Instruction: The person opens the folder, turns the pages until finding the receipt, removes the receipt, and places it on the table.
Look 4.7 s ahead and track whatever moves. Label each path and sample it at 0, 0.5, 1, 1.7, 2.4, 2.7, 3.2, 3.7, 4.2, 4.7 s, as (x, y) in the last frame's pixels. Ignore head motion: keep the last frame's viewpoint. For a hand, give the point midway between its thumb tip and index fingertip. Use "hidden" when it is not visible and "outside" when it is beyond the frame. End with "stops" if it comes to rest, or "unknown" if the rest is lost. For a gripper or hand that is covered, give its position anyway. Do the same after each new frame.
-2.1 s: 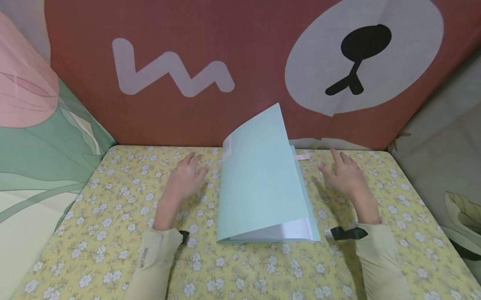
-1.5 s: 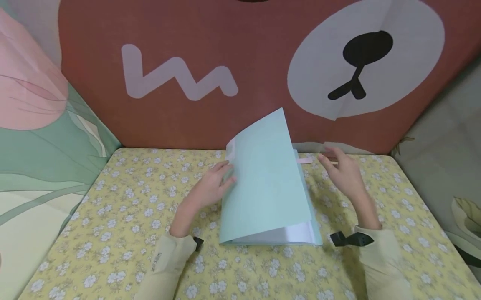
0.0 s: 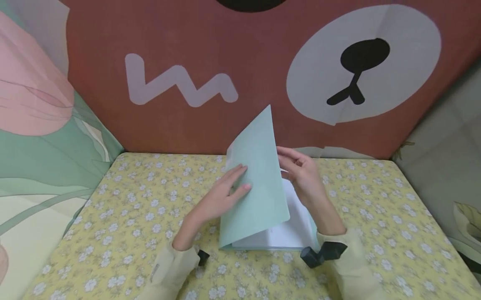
mint green folder: (257, 190) (239, 194) (227, 200) stops
white sheet with sideways print: (289, 223) (289, 223) (289, 223) (289, 223) (289, 223) (289, 223) (289, 223) (289, 223) (273, 208) (273, 207)
left hand: (250, 176) (243, 167) (207, 163) (146, 186) (183, 206) (202, 210) (208, 215) (211, 224) stops
right hand: (275, 153) (250, 170) (237, 185) (289, 156) (301, 152) (302, 152) (299, 161) (296, 168) (290, 169) (286, 170)

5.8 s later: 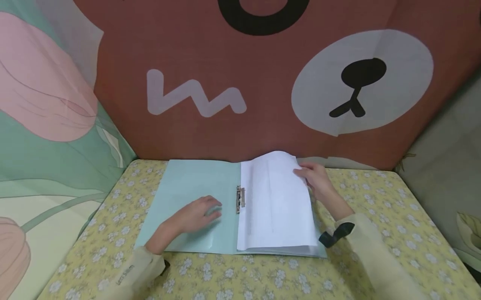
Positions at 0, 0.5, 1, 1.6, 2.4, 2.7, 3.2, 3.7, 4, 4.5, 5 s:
white sheet with sideways print: (277, 200) (258, 196) (237, 197) (226, 205) (217, 201) stops
left hand: (223, 210) (234, 188) (242, 185) (221, 189) (194, 193) (191, 195) (188, 196) (197, 200) (209, 205) (211, 214) (217, 223)
right hand: (298, 166) (276, 165) (251, 165) (237, 169) (261, 168) (270, 168) (281, 168) (286, 171) (287, 171) (290, 173) (296, 173)

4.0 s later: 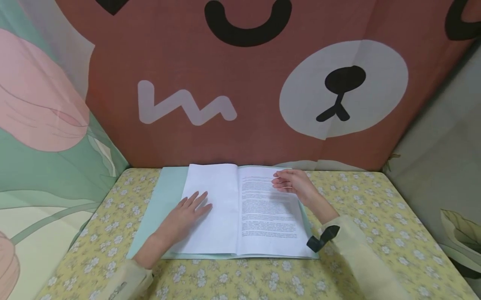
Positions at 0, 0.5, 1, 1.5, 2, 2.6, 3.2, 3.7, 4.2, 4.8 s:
left hand: (202, 210) (205, 219) (210, 227) stops
right hand: (278, 175) (281, 176) (287, 176) (287, 178) (284, 181) (282, 181) (281, 182) (282, 181) (279, 178) (292, 168)

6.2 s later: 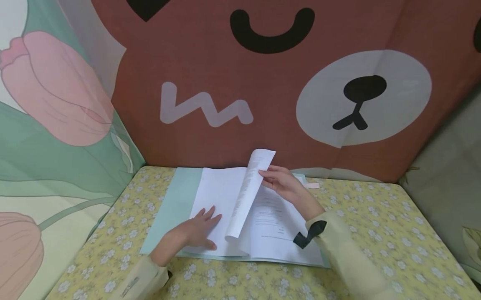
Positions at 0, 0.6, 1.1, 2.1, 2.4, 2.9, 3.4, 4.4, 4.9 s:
white sheet with dense text: (248, 200) (235, 202) (228, 206) (223, 212) (222, 212) (224, 208) (222, 210) stops
right hand: (262, 169) (249, 174) (239, 181) (226, 190) (229, 189) (262, 184) (287, 188) (305, 190) (298, 187)

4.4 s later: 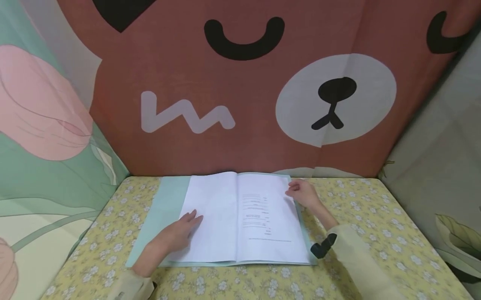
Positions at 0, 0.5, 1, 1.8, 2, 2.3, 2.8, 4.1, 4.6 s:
left hand: (199, 225) (207, 230) (207, 231) unknown
right hand: (290, 190) (283, 187) (282, 189) (280, 187) (280, 186) (282, 185) (282, 186) (290, 171) (278, 173)

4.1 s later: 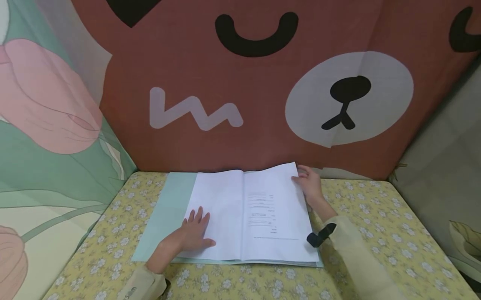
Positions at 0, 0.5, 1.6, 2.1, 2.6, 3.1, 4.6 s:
white sheet with sparse text: (275, 213) (273, 212) (256, 209) (228, 209) (221, 214) (219, 210) (215, 217)
right hand: (297, 171) (286, 173) (260, 166) (238, 165) (226, 168) (247, 165) (296, 173)

